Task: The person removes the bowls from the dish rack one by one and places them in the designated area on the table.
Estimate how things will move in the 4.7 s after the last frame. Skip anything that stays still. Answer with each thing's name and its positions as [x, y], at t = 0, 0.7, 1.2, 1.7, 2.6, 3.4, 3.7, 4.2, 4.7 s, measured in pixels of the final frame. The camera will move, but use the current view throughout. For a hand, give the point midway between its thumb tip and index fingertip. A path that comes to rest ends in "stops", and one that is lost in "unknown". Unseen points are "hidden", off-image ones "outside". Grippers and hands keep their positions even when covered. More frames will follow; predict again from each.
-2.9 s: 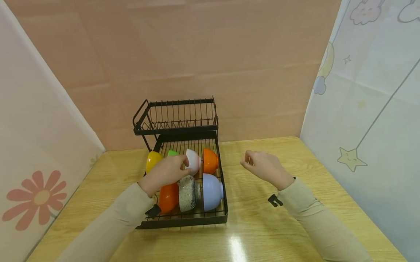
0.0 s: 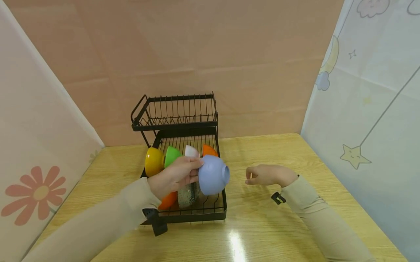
light blue plastic bowl: [213, 175] [225, 149] [222, 164] [222, 162] [220, 163] [224, 164] stops
left hand: [207, 162] [221, 171] [217, 183] [217, 181] [216, 182] [208, 162] [194, 165] [191, 169] [190, 170]
right hand: [250, 185] [250, 184] [250, 175] [232, 170] [231, 182] [234, 182] stops

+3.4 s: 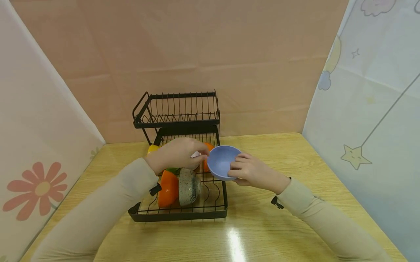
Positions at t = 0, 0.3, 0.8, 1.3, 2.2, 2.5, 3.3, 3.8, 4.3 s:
light blue plastic bowl: [226, 162] [226, 162] [226, 162] [227, 162] [244, 131] [247, 134] [246, 145] stops
left hand: [210, 161] [196, 164] [192, 167] stops
right hand: [235, 181] [237, 180] [238, 180] [238, 180] [248, 144] [248, 142] [247, 151] [247, 155] [250, 158]

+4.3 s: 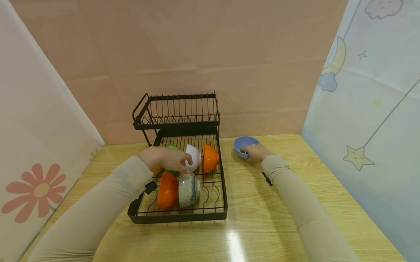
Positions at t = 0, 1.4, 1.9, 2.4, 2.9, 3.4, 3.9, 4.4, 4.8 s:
speckled ceramic bowl with blue pattern: [188, 190] [188, 190] [188, 190] [188, 190] [188, 190] [190, 189] [191, 188] [197, 177] [209, 159]
left hand: [192, 171] [198, 171] [195, 169] [185, 166] [188, 173] [188, 174] [192, 174] [201, 165] [209, 165]
right hand: [249, 159] [241, 179] [242, 178] stops

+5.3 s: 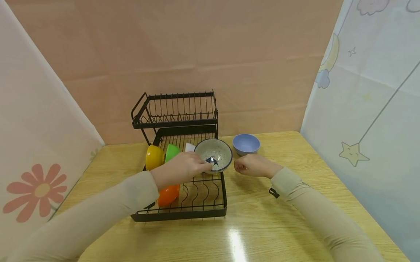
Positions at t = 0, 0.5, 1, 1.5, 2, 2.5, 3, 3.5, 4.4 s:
right hand: [242, 173] [241, 172] [241, 167] [240, 142] [226, 156] [222, 174] [224, 173] [225, 172] [228, 170]

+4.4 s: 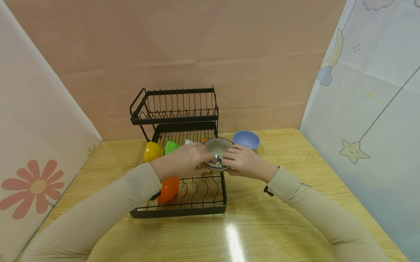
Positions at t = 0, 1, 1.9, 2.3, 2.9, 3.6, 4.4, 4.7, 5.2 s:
speckled ceramic bowl with blue pattern: [219, 154] [222, 151] [229, 145] [242, 137] stops
left hand: [214, 167] [197, 175] stops
right hand: [229, 168] [233, 165] [238, 158] [247, 151] [247, 143] [246, 146] [243, 143] stops

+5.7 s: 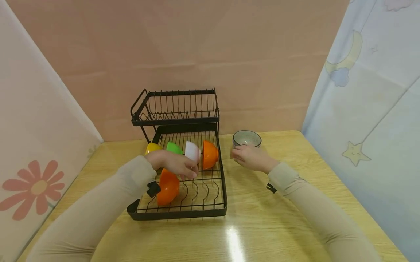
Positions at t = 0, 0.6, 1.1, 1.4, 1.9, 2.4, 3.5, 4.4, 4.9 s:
orange plastic bowl: [168, 188] [168, 188] [168, 188] [168, 188] [168, 188] [167, 188] [215, 149] [215, 160] [214, 159]
left hand: [199, 178] [199, 178] [194, 162] [169, 161] [172, 177] [172, 177] [216, 169] [210, 177] [209, 175]
right hand: [236, 160] [239, 173] [242, 174] [241, 173] [240, 172] [241, 172] [241, 173] [240, 170] [231, 152]

